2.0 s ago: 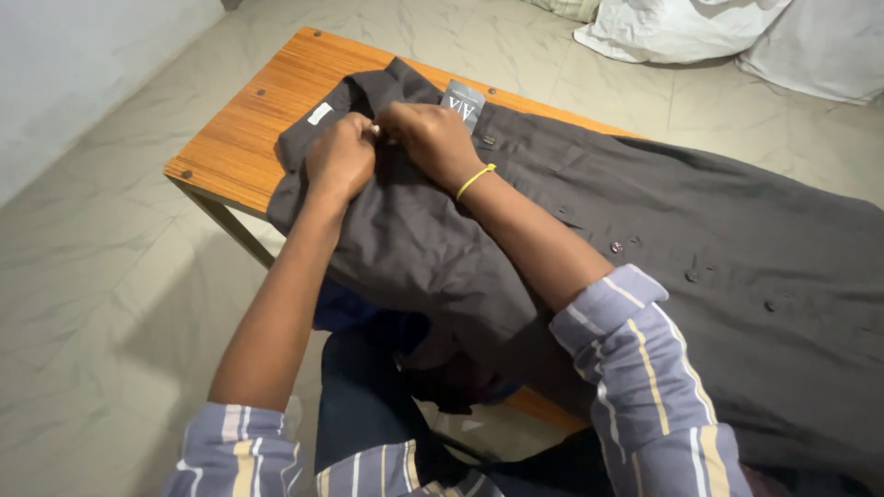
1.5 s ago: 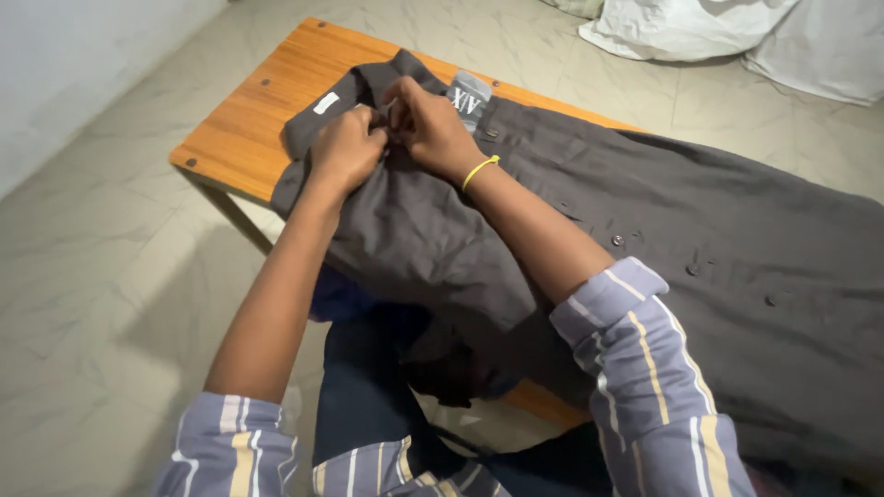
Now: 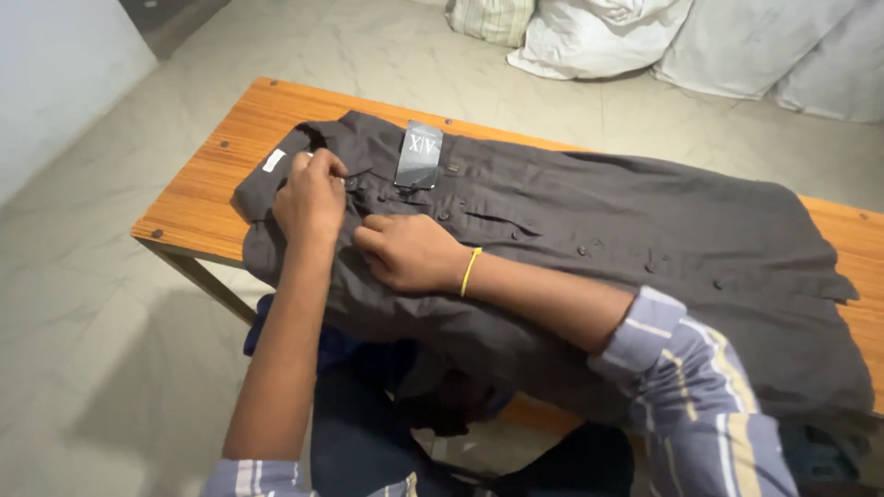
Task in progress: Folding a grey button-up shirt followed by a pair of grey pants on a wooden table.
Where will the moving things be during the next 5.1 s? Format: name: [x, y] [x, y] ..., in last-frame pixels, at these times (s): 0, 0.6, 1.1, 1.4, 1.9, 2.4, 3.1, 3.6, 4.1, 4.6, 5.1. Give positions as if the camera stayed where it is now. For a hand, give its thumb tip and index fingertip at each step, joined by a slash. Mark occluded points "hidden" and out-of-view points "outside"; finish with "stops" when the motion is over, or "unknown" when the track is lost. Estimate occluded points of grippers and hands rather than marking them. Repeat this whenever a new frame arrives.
dark grey button-up shirt: [532, 251] [538, 267] [539, 259] [536, 258] [538, 254] [539, 255] [539, 257] [535, 253] [536, 267] stops
left hand: [341, 179]/[335, 169] [386, 203]/[372, 203] [387, 208]/[372, 208] [400, 197]/[381, 201] [397, 184]/[384, 191] [395, 182]/[388, 192] [396, 184]/[392, 197] [386, 182]/[382, 195] [387, 194]/[373, 192] [439, 222]/[425, 221] [447, 221]/[425, 219]
right hand: [371, 265]/[365, 249] [418, 175]/[413, 179] [411, 219]/[416, 206] [415, 185]/[413, 183] [417, 183]/[410, 176] [415, 185]/[407, 178] [407, 205]/[395, 177] [411, 170]/[406, 159] [454, 240]/[443, 225] [463, 228]/[454, 213] [467, 203]/[466, 197]

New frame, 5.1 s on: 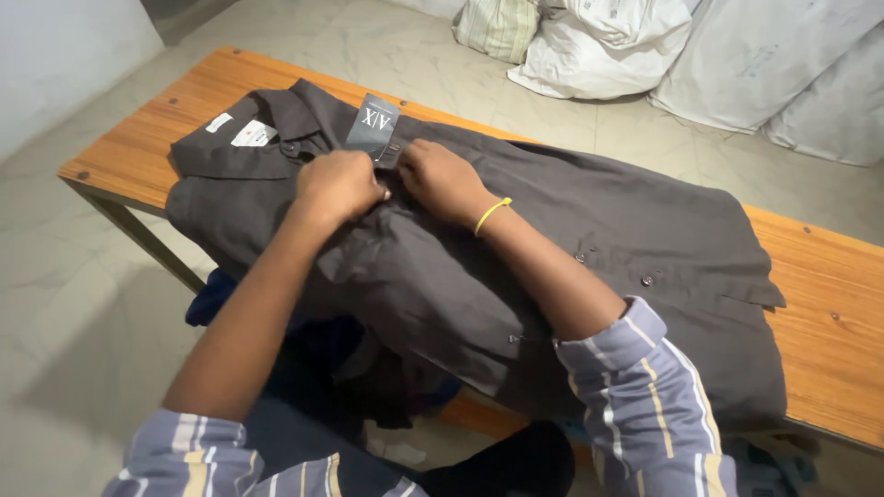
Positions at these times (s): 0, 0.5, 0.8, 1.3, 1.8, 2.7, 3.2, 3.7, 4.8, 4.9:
left hand: [385, 189]/[365, 187] [392, 185]/[383, 204] [393, 173]/[387, 187] [394, 170]/[386, 181] [388, 170]/[390, 188] [408, 184]/[387, 175] [427, 195]/[415, 192] [470, 226]/[454, 217] [471, 205]/[456, 209] [469, 204]/[456, 209]
right hand: [405, 172]/[406, 167] [408, 160]/[414, 160] [408, 165]/[409, 163] [408, 165]/[408, 169] [401, 189]/[404, 176] [468, 228]/[451, 202] [484, 214]/[479, 205] stops

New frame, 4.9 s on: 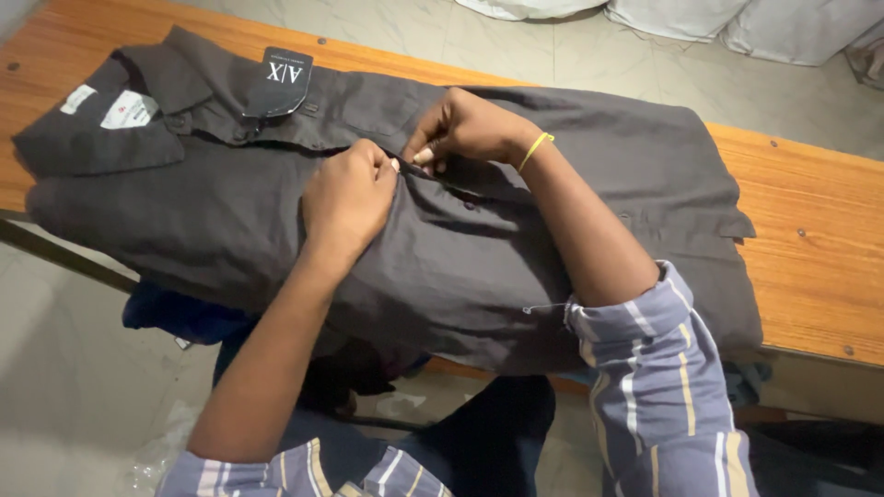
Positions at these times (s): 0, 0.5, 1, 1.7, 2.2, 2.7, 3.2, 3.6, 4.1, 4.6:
dark grey button-up shirt: [403, 196] [405, 196] [407, 197] [388, 205] [348, 191] [344, 186] [354, 182] stops
left hand: [395, 159]/[381, 167] [392, 165]/[386, 173] [400, 162]/[389, 171] [385, 179]/[355, 156] [349, 151]/[335, 132] [358, 175]/[331, 141] [429, 183]/[405, 173] [428, 179]/[406, 178] [419, 166]/[408, 177] [413, 159]/[403, 172]
right hand: [416, 161]/[409, 159] [412, 177]/[416, 168] [415, 180]/[415, 170] [456, 171]/[447, 159] [427, 197]/[412, 160] [432, 172]/[426, 162] [440, 170]/[437, 163] [439, 166]/[437, 161] [437, 164]/[434, 160] [430, 167]/[429, 160]

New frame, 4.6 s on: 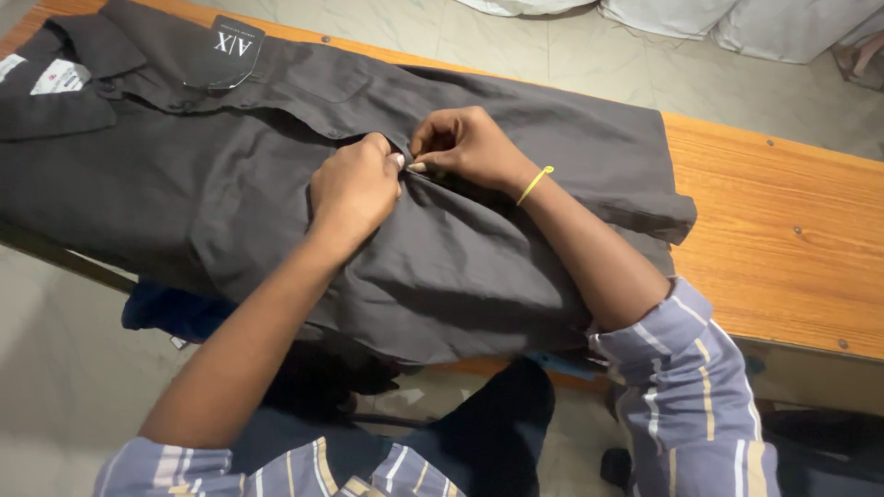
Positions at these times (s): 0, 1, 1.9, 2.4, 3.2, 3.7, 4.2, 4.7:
dark grey button-up shirt: [334, 174] [337, 183] [340, 175] [332, 182] [343, 186] [344, 188] [344, 194] [348, 200]
left hand: [399, 155]/[390, 168] [405, 172]/[372, 167] [404, 160]/[387, 167] [488, 206]/[462, 207] [487, 196]/[472, 203] [483, 192]/[474, 201] [488, 197]/[476, 219] [495, 206]/[472, 213]
right hand: [417, 163]/[416, 156] [475, 174]/[481, 169] [485, 187]/[485, 181] [487, 191]/[485, 184] [497, 188]/[497, 180] [498, 202]/[496, 193] [484, 221]/[489, 195] [537, 189]/[536, 185]

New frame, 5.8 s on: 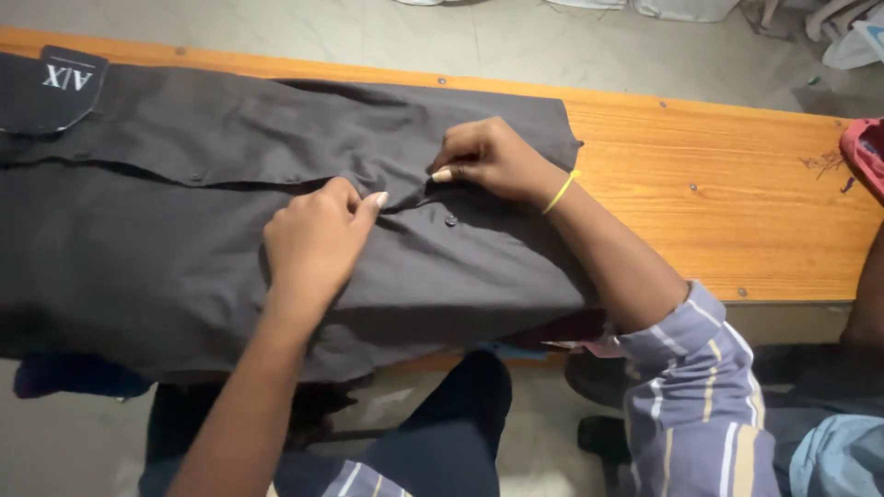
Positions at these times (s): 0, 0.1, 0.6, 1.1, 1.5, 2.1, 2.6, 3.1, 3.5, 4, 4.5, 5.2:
dark grey button-up shirt: [204, 214] [201, 212] [185, 208] [186, 207] [187, 209] [194, 215] [198, 217] [198, 216] [203, 217] [207, 220] [188, 226] [201, 211]
left hand: [383, 195]/[355, 213] [383, 204]/[352, 216] [441, 211]/[412, 209] [449, 201]/[425, 207] [444, 201]/[432, 212] [448, 205]/[433, 212] [448, 199]/[434, 208] [449, 198]/[436, 206] [443, 201]/[436, 207] [441, 199]/[438, 206] [444, 210]/[419, 200] [200, 201]/[156, 152]
right hand: [443, 177]/[436, 169] [443, 179]/[445, 171] [444, 192]/[446, 189] [448, 189]/[455, 181] [457, 195]/[457, 192] [466, 200]/[459, 195] [468, 204]/[460, 198] [470, 207]/[463, 195] [464, 211]/[463, 201] [457, 213]/[451, 189] [492, 161]/[500, 132] [552, 93]/[543, 83]

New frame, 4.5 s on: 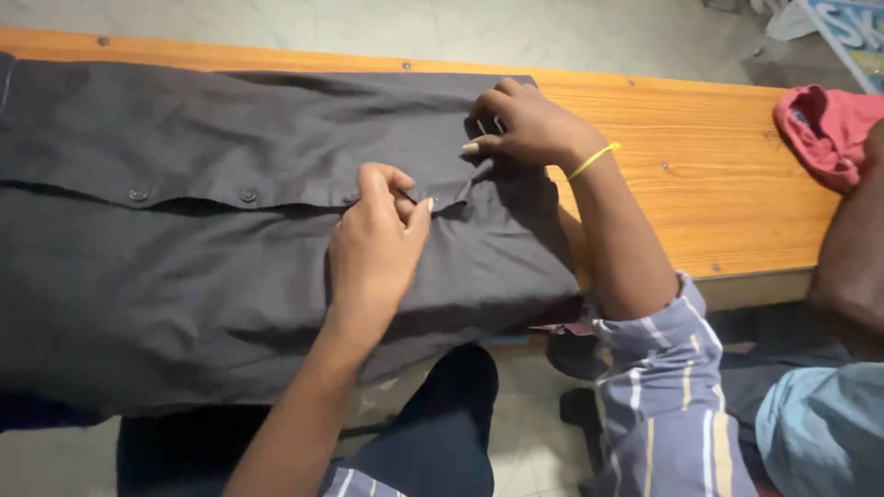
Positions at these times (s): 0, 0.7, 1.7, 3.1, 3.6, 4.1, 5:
dark grey button-up shirt: [149, 228] [163, 211] [251, 223] [214, 222] [223, 462] [274, 138] [223, 201]
left hand: [426, 202]/[399, 193] [161, 201]/[108, 148] [199, 200]/[135, 145] outside outside unknown
right hand: [471, 150]/[477, 121] [529, 80]/[520, 70] [610, 211]/[601, 201] [560, 330]/[543, 316] [733, 286]/[708, 276] outside [428, 236]/[440, 198]

